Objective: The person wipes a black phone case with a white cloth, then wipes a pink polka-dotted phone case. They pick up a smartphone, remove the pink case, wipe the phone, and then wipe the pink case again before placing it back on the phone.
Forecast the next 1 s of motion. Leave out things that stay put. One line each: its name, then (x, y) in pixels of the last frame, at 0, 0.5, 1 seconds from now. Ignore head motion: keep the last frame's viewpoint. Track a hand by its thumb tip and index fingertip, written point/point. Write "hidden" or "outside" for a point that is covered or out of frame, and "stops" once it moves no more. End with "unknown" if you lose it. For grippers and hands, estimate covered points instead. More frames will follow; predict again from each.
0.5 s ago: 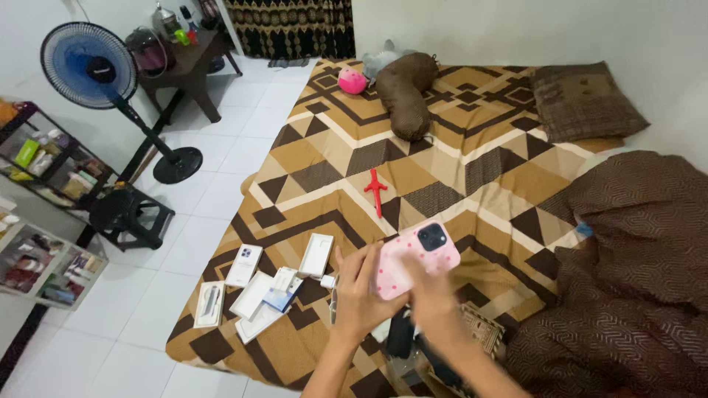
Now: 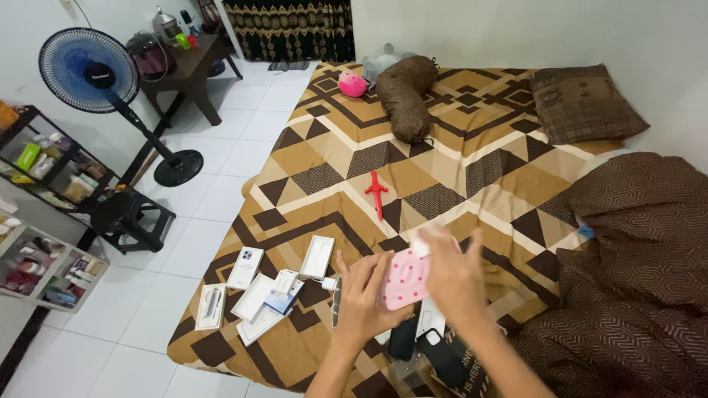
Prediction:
smartphone in pink polka-dotted case: (412, 274) (412, 278) (407, 256)
small white cloth: (420, 245) (435, 247) (456, 257)
left hand: (413, 303)/(387, 253) (406, 308)/(388, 254) (402, 289)/(366, 243)
right hand: (431, 255)/(424, 233) (452, 253)/(439, 232) (460, 271)/(456, 240)

